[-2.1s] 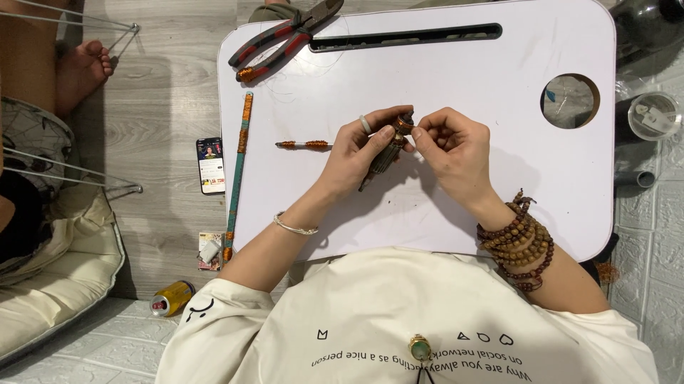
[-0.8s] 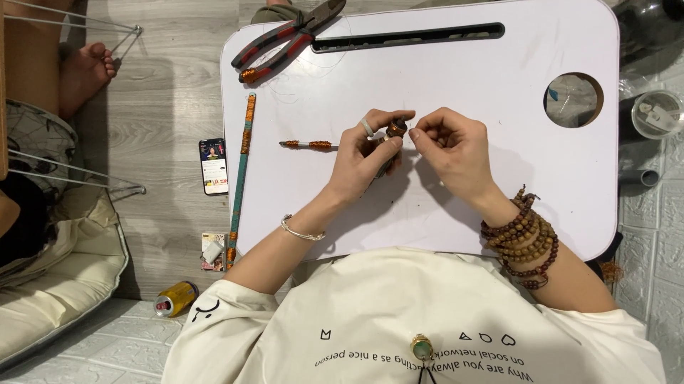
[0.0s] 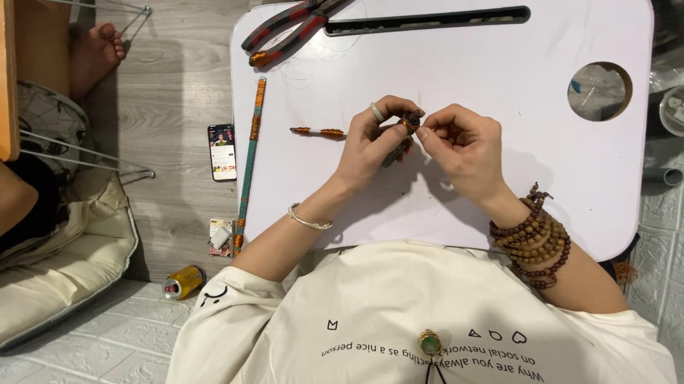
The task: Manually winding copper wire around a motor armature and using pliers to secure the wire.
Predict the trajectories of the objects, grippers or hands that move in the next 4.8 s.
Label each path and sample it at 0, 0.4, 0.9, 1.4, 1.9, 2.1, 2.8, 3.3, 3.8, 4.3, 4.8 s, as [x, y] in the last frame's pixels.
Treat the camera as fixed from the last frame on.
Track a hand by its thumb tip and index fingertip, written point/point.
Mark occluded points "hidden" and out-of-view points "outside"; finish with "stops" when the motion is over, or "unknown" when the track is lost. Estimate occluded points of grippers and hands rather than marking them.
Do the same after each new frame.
motor armature with copper windings: [400, 141] [401, 136] [404, 135] [396, 135] [391, 140] [394, 136] [389, 113] [375, 119] [377, 113] [388, 102] [390, 100]
left hand: [406, 127]/[417, 112] [409, 131]/[420, 108] [410, 121]/[419, 97] [401, 121]/[412, 107] [396, 115]/[407, 115] [399, 115]/[415, 122] [392, 90]/[405, 93] [375, 96]/[385, 77] [372, 92]/[371, 72] [380, 83]/[388, 67] [383, 82]/[392, 68]
right hand: [419, 128]/[423, 133] [423, 122]/[427, 126] [427, 113]/[430, 120] [419, 113]/[421, 111] [416, 111]/[418, 109] [423, 107]/[425, 106] [419, 64]/[425, 67] [399, 78]/[401, 82] [401, 69]/[405, 76] [426, 47]/[427, 46] [430, 39]/[432, 47]

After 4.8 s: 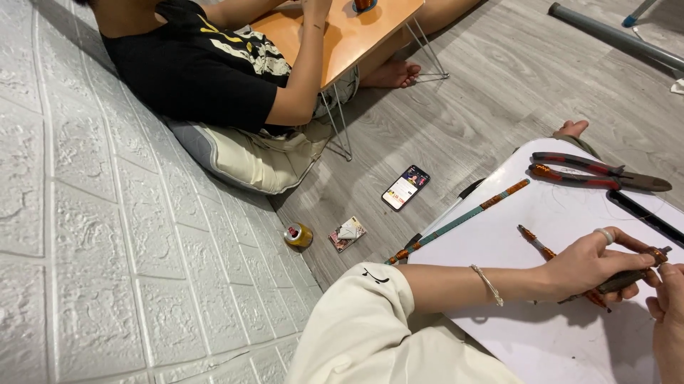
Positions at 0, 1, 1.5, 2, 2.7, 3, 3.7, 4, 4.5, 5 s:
motor armature with copper windings: [625, 275] [637, 308] [642, 314] [626, 301] [614, 309] [621, 307] [612, 308] [607, 305] [609, 304] [603, 306]
left hand: [643, 260]/[644, 258] [659, 307]/[663, 296] [652, 308]/[664, 309] [640, 321]/[652, 310] [639, 319]/[650, 311] [642, 327]/[661, 307] [633, 307]/[650, 299] [627, 303]/[642, 301] [622, 304]/[641, 305] [617, 304]/[632, 305]
right hand: [674, 267]/[665, 273] [682, 314]/[666, 312] [677, 324]/[665, 324] [655, 326]/[658, 327] [642, 315]/[644, 321] [647, 320]/[648, 324] [636, 312]/[635, 319] [631, 312]/[630, 318] [626, 312]/[625, 318] [624, 311]/[621, 319]

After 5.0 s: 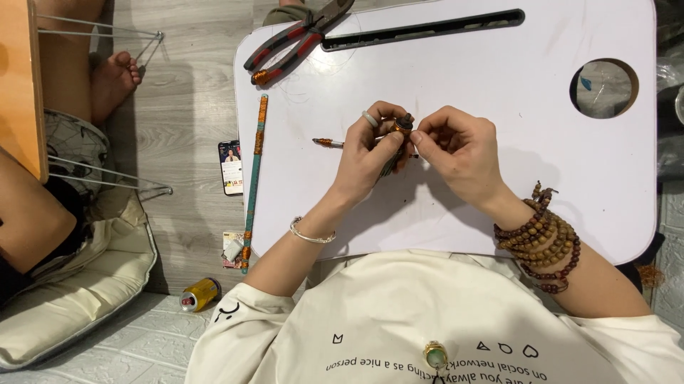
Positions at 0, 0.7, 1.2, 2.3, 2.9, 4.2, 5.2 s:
left hand: [401, 136]/[412, 121] [401, 136]/[405, 127] [398, 131]/[413, 125] [417, 132]/[423, 101] [410, 131]/[421, 103] [399, 132]/[416, 114] [395, 131]/[415, 118]
right hand: [412, 132]/[416, 140] [412, 130]/[416, 138] [408, 131]/[412, 137] [420, 121]/[424, 128] [424, 120]/[427, 128] [412, 124]/[414, 133] [410, 131]/[414, 140]

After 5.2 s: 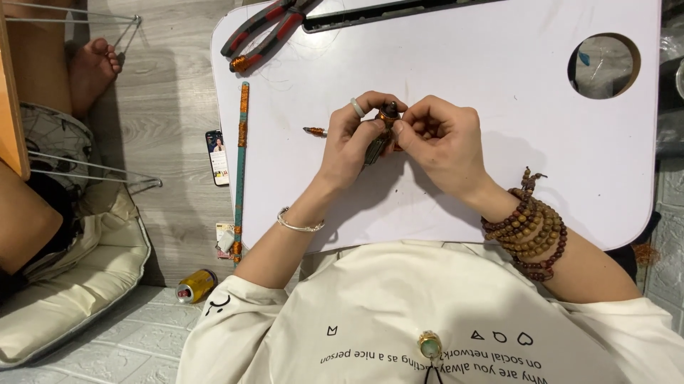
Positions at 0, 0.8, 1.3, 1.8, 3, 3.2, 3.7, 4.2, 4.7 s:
motor armature with copper windings: [379, 135] [380, 129] [381, 122] [383, 123] [383, 125] [382, 126] [380, 126] [381, 126] [387, 125]
left hand: [381, 123]/[401, 109] [397, 127]/[397, 97] [399, 124]/[403, 93] [393, 125]/[403, 94] [389, 126]/[403, 102] [388, 128]/[402, 104] [388, 130]/[402, 110] [390, 126]/[403, 108] [392, 117]/[405, 88]

